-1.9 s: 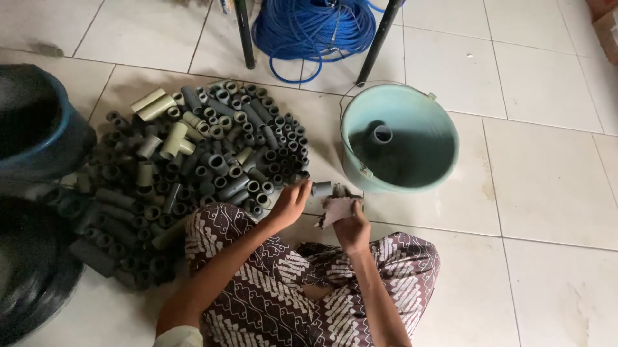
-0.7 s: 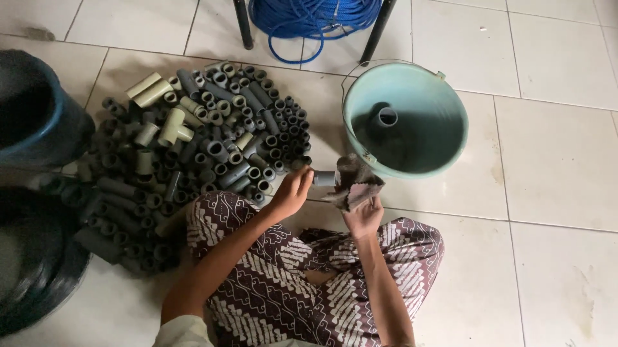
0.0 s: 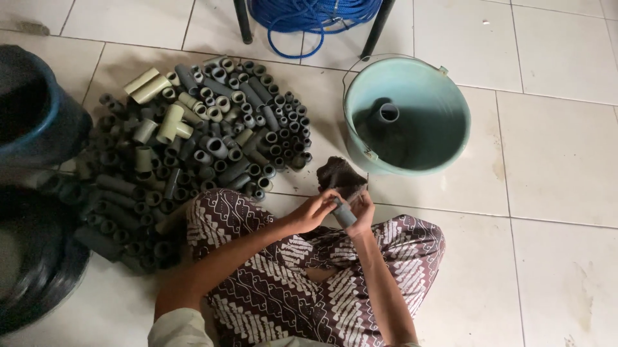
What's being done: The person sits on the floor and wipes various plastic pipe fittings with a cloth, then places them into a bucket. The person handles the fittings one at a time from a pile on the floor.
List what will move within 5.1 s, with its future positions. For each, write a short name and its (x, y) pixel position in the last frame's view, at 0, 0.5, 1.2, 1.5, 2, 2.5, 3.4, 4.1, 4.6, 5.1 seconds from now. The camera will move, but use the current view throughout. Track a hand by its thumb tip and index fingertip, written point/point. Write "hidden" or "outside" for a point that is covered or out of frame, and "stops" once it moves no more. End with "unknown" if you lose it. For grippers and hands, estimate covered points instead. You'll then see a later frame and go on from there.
dirty gray-brown cloth: (340, 177) (336, 180) (332, 196) (332, 198) (343, 190) (347, 184) (339, 188) (339, 199) (338, 195) (340, 193)
gray PVC pipe coupling: (343, 213) (349, 218) (328, 174) (328, 180) (330, 186) (337, 188) (326, 185) (331, 185) (323, 186) (320, 188)
left hand: (338, 206)/(344, 200) (343, 219)/(347, 208) (324, 177)/(322, 167) (327, 182)/(336, 170) (327, 191)/(324, 181) (328, 185)/(328, 204) (333, 189)/(327, 182) (330, 191)/(322, 188) (324, 192)/(324, 177) (324, 176)/(318, 192)
right hand: (355, 184)/(350, 191) (353, 191)/(349, 201) (334, 190)/(341, 201) (335, 188)/(336, 198) (331, 190)/(340, 209) (335, 197)/(344, 177) (345, 181)/(339, 187) (343, 195)/(334, 195) (337, 205)/(353, 203) (333, 213)/(350, 213)

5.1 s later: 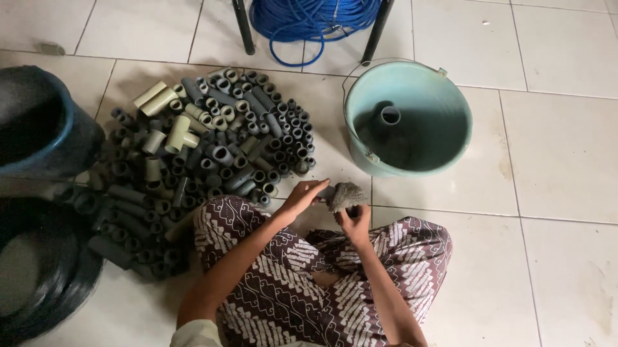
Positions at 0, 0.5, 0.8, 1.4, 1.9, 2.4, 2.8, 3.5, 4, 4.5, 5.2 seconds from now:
dirty gray-brown cloth: (346, 197) (343, 187) (347, 190) (344, 190) (342, 190) (344, 189) (347, 185) (350, 185) (341, 185) (337, 194) (344, 210)
gray PVC pipe coupling: (325, 193) (327, 194) (327, 194) (363, 132) (380, 115) hidden hidden hidden (366, 121) stops
left hand: (329, 180)/(324, 196) (335, 202)/(332, 195) (333, 204)/(332, 194) (367, 144)/(361, 112) (379, 121)/(385, 107) (364, 117)/(368, 119) (364, 116)/(367, 119) (378, 107)/(385, 108) (351, 220)/(345, 193) (343, 232)/(349, 220) (335, 261)/(334, 245)
right hand: (339, 217)/(356, 217) (337, 197)/(331, 204) (343, 204)/(342, 215) (344, 190)/(341, 200) (342, 195)/(338, 201) (344, 191)/(344, 200) (346, 189)/(349, 201) (345, 188)/(349, 198) (359, 187)/(344, 185) (355, 191)/(338, 186) (361, 206)/(349, 197)

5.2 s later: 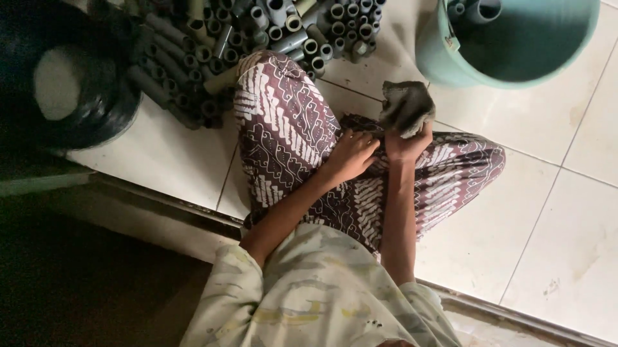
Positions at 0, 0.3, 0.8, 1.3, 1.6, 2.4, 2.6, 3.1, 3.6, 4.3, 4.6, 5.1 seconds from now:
dirty gray-brown cloth: (407, 107) (415, 95) (401, 91) (390, 89) (393, 96) (402, 96) (400, 94) (399, 96) (390, 105) (408, 96) stops
small gray-green pipe fitting: (362, 49) (362, 49) (365, 48) (371, 63) (378, 90) (386, 89) (387, 89) (392, 88) (386, 93) (392, 88) (387, 89) (392, 62)
left hand: (374, 157)/(380, 142) (374, 154)/(375, 137) (359, 55)/(363, 38) (379, 69)/(379, 53) (383, 89)/(389, 81) (400, 87)/(392, 85) (391, 77)/(384, 85) (398, 90)/(411, 73) (392, 94)/(396, 91) (406, 92)/(404, 78) (403, 86)/(412, 73) (410, 60)/(409, 54)
right hand: (428, 107)/(417, 94) (443, 99)/(427, 83) (421, 93)/(410, 84) (388, 103)/(393, 99) (388, 97)/(383, 108) (398, 95)/(394, 102) (395, 102)/(391, 102) (399, 100)/(397, 95) (390, 98)/(385, 106) (407, 79)/(407, 101) (402, 81)/(405, 103) (409, 83)/(397, 91)

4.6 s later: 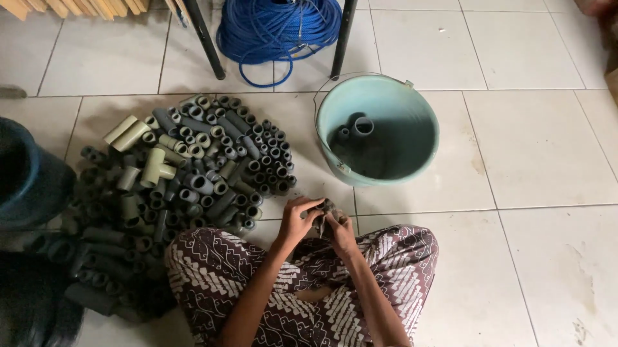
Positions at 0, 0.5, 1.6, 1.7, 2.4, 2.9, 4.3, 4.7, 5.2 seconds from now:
dirty gray-brown cloth: (328, 217) (328, 214) (330, 213) (329, 214) (327, 208) (320, 211) (316, 234) (317, 229) (326, 218)
small gray-green pipe fitting: (317, 210) (312, 190) hidden hidden hidden hidden hidden hidden hidden
left hand: (324, 209)/(325, 197) (316, 191)/(314, 187) (339, 140)/(340, 139) (339, 139)/(340, 139) (294, 144)/(287, 154) (283, 202)/(287, 177) (318, 219)/(313, 209) (311, 210)/(303, 212) (301, 212)/(293, 204)
right hand: (320, 207)/(330, 223) (327, 204)/(322, 213) (326, 211)/(327, 224) (327, 212)/(327, 225) (327, 213)/(331, 216) (321, 215)/(329, 224) (308, 238)/(307, 226) (304, 228)/(316, 246) (321, 226)/(343, 222)

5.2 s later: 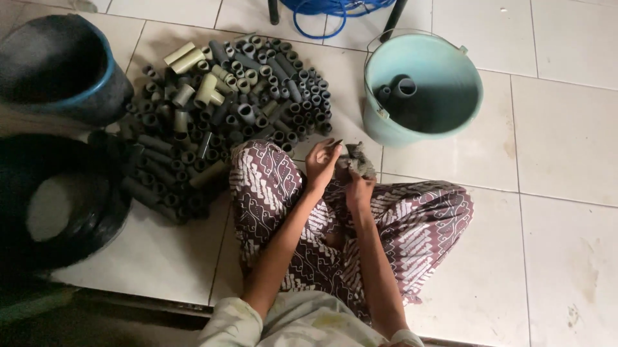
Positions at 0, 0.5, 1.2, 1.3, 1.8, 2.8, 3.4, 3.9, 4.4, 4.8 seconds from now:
dirty gray-brown cloth: (357, 164) (368, 178) (357, 151) (356, 154) (348, 179) (353, 177) (360, 153) (363, 166) (359, 156) (366, 147)
olive-green pipe coupling: (343, 151) (359, 169) (351, 133) (348, 142) (354, 152) (361, 146) (349, 144) (366, 152) (355, 147) (343, 135)
left hand: (341, 145)/(334, 139) (359, 160)/(357, 153) (365, 133)/(356, 130) (362, 132)/(358, 134) (357, 135)/(360, 136) (359, 139)/(368, 133) (348, 130)/(347, 129) (366, 154)/(373, 142) (361, 141)/(358, 133) (340, 124)/(341, 117)
right hand: (352, 168)/(372, 171) (353, 169)/(357, 163) (358, 158)/(362, 148) (351, 160)/(359, 142) (347, 194)/(340, 171) (345, 156)/(350, 157) (358, 147)/(355, 153) (380, 137)/(364, 144) (351, 156)/(361, 176) (359, 150)/(358, 143)

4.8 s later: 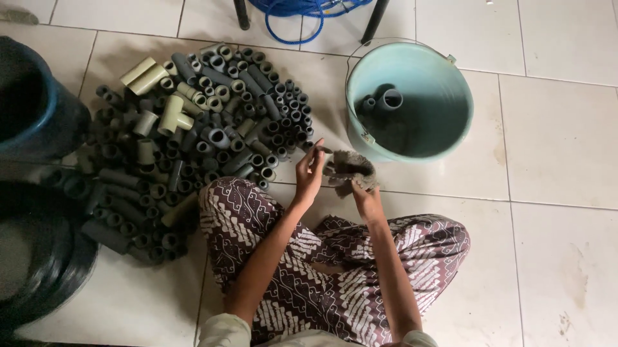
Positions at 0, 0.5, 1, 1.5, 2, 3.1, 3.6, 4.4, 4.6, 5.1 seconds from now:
dirty gray-brown cloth: (351, 171) (359, 172) (355, 185) (349, 186) (369, 174) (351, 190) (348, 184) (351, 179) (346, 176) (359, 177)
olive-green pipe coupling: (325, 160) (345, 167) (345, 171) (342, 168) (327, 160) (343, 178) (340, 176) (337, 168) (333, 166) (337, 163)
left hand: (322, 150)/(322, 139) (347, 178)/(344, 155) (347, 175)/(349, 162) (342, 164)/(343, 161) (314, 146)/(327, 147) (338, 171)/(350, 162) (346, 175)/(341, 161) (340, 172)/(336, 159) (333, 173)/(332, 157) (333, 162)/(326, 143)
right hand: (344, 175)/(342, 166) (346, 174)/(351, 162) (358, 166)/(350, 179) (357, 157)/(341, 184) (352, 179)/(351, 193) (335, 187)/(344, 193) (350, 191)/(349, 189) (347, 183)/(347, 179) (347, 189)/(345, 174) (349, 186)/(345, 180)

